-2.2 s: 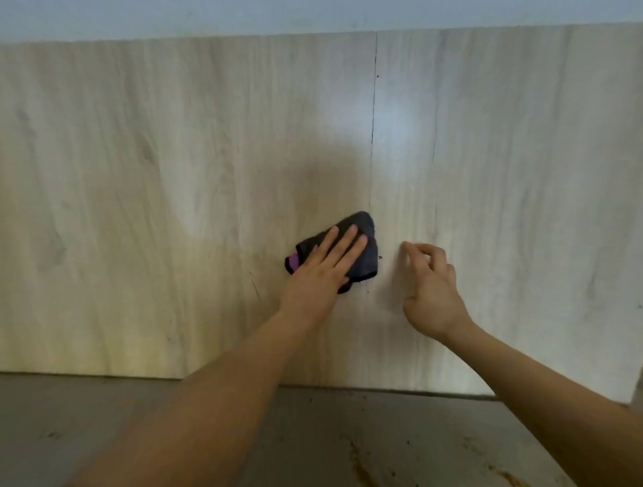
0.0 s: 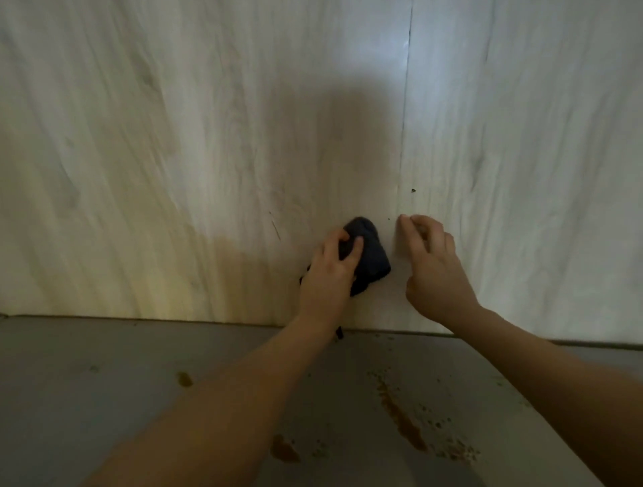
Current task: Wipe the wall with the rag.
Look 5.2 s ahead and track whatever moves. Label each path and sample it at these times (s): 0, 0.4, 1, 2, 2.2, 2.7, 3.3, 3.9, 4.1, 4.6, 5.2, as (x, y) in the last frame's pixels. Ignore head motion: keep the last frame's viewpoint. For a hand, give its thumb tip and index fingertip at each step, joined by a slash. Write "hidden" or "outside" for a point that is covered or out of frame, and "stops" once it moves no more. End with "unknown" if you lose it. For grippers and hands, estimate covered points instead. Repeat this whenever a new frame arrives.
dark gray rag with purple patch: hidden (287, 238) (211, 234) (308, 274) (379, 287) (353, 310) (340, 312) (262, 311) (280, 313) (268, 296) (282, 290)
right hand: (418, 274)/(406, 216) (408, 281)/(397, 220) (361, 272)/(349, 213) (411, 290)/(394, 234) (424, 299)/(409, 245) (419, 305)/(401, 253) (390, 310)/(368, 260) (345, 308)/(318, 269) (327, 307)/(304, 268) (303, 304)/(280, 264) (327, 300)/(304, 258)

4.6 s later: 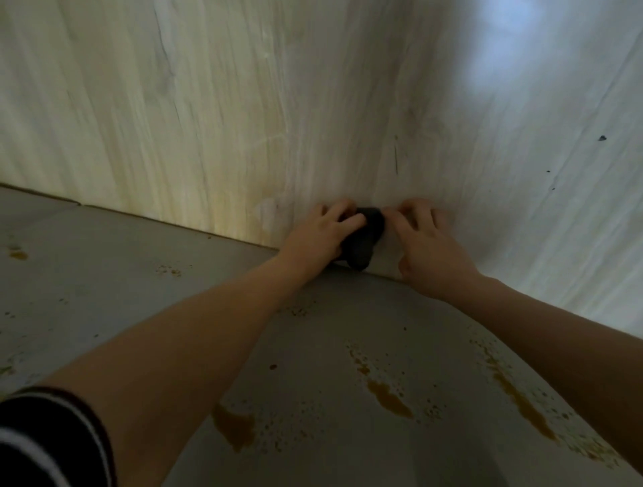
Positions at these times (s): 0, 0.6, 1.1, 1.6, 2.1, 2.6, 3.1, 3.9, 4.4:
dark gray rag with purple patch: (360, 237) (376, 233) (456, 244) (462, 240) (429, 205) (425, 202) (300, 143) (199, 100) (205, 8)
left hand: (342, 239)/(361, 214) (363, 241)/(373, 213) (437, 246)/(455, 218) (441, 240)/(461, 213) (414, 202)/(428, 173) (415, 200)/(423, 172) (320, 160)/(337, 120) (112, 33)/(142, 69) outside
right hand: (403, 253)/(384, 203) (434, 254)/(416, 201) (507, 272)/(495, 215) (523, 269)/(518, 206) (523, 251)/(516, 187) (485, 233)/(479, 179) (319, 141)/(307, 141) outside/(227, 14) outside

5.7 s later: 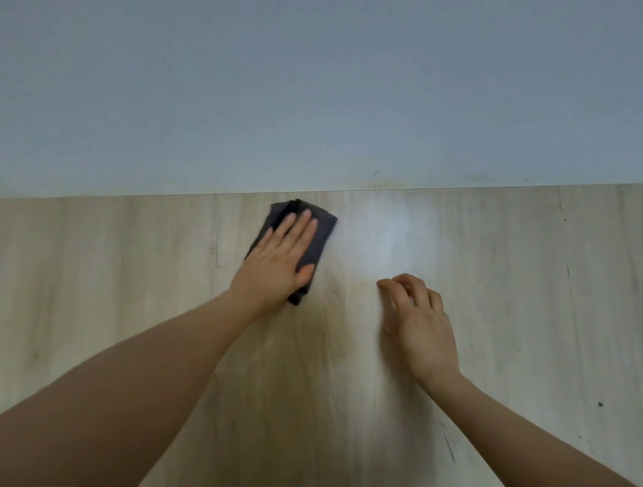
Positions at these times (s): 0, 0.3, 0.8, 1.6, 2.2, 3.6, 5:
dark gray rag with purple patch: (294, 246) (322, 225) (282, 220) (314, 304) (347, 317) (264, 348) (329, 360)
left hand: (312, 262)/(308, 216) (347, 227)/(329, 187) (308, 213)/(282, 182) (335, 332)/(337, 287) (361, 353)/(371, 310) (295, 358)/(274, 317) (212, 430)/(226, 369)
right hand: (398, 314)/(382, 278) (394, 325)/(385, 283) (399, 321)/(391, 277) (394, 322)/(387, 282) (390, 316)/(387, 283) (395, 369)/(381, 326) (332, 397)/(328, 345)

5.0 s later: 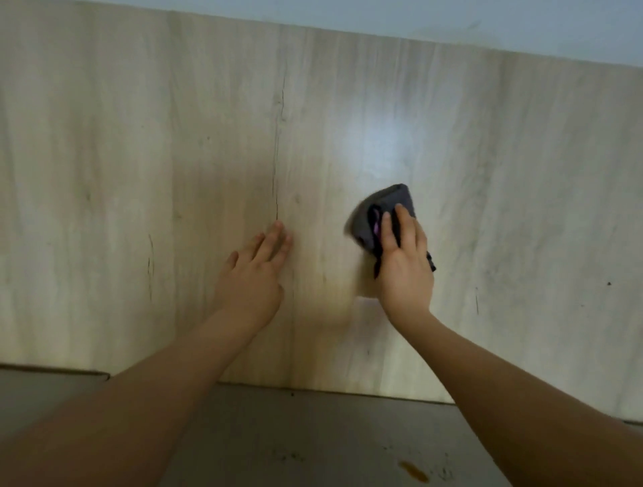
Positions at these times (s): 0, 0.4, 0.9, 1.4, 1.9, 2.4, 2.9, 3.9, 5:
dark gray rag with purple patch: (388, 227) (313, 259) (311, 273) (336, 275) (385, 271) (401, 314) (327, 360) (369, 381) (279, 373)
left hand: (276, 276)/(289, 226) (258, 295)/(269, 241) (241, 337)/(257, 288) (256, 409)/(258, 388) (257, 407)/(256, 395) (261, 403)/(252, 399) (260, 403)/(254, 398) (260, 404)/(256, 394) (209, 404)/(207, 392)
right hand: (386, 258)/(389, 213) (315, 280)/(292, 242) (320, 306)/(288, 267) (346, 309)/(320, 268) (391, 308)/(373, 259) (424, 348)/(391, 308) (340, 379)/(313, 366) (382, 398)/(366, 393) (282, 393)/(261, 383)

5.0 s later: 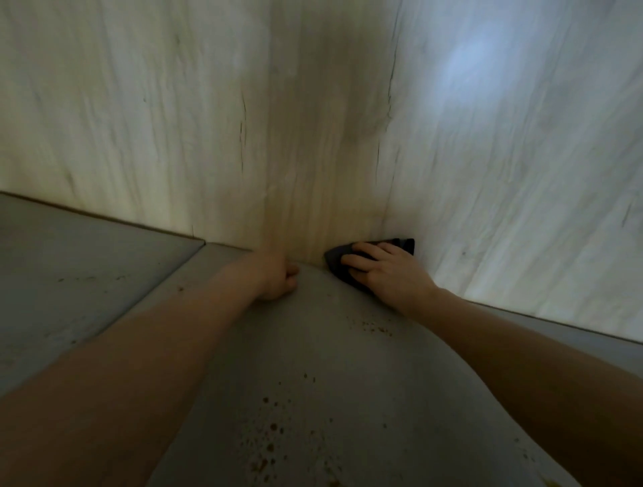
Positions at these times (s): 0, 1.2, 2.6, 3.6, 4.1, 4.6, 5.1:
dark gray rag with purple patch: (364, 261) (358, 244) (345, 243) (395, 8) outside outside outside
left hand: (298, 277)/(292, 268) (299, 272)/(294, 266) (292, 263)/(299, 254) (290, 23)/outside outside outside outside
right hand: (366, 278)/(344, 268) (390, 268)/(348, 247) (351, 263)/(318, 241) (374, 42)/outside outside outside outside

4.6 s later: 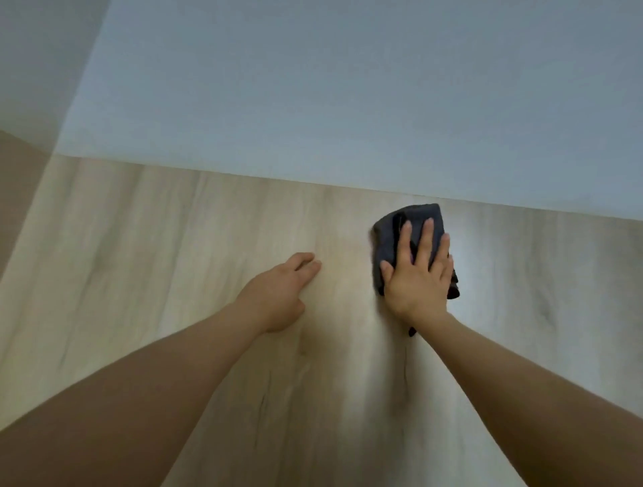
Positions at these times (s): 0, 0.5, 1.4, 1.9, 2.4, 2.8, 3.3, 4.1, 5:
dark gray rag with purple patch: (413, 252) (384, 245) (297, 246) (286, 247) (333, 280) (290, 290) (283, 306) (363, 370) (357, 395)
left hand: (300, 292)/(321, 250) (259, 286)/(277, 243) (262, 252)/(273, 231) (316, 235)/(282, 213) (359, 295)/(353, 253) (321, 286)/(295, 254) (312, 306)/(289, 271) (399, 395)/(387, 345) (354, 400)/(363, 343)
right hand: (386, 257)/(409, 220) (362, 254)/(376, 217) (278, 263)/(279, 223) (397, 305)/(381, 276) (400, 301)/(404, 271) (411, 356)/(420, 318) (416, 365)/(422, 311) (408, 407)/(407, 351) (384, 413)/(390, 356)

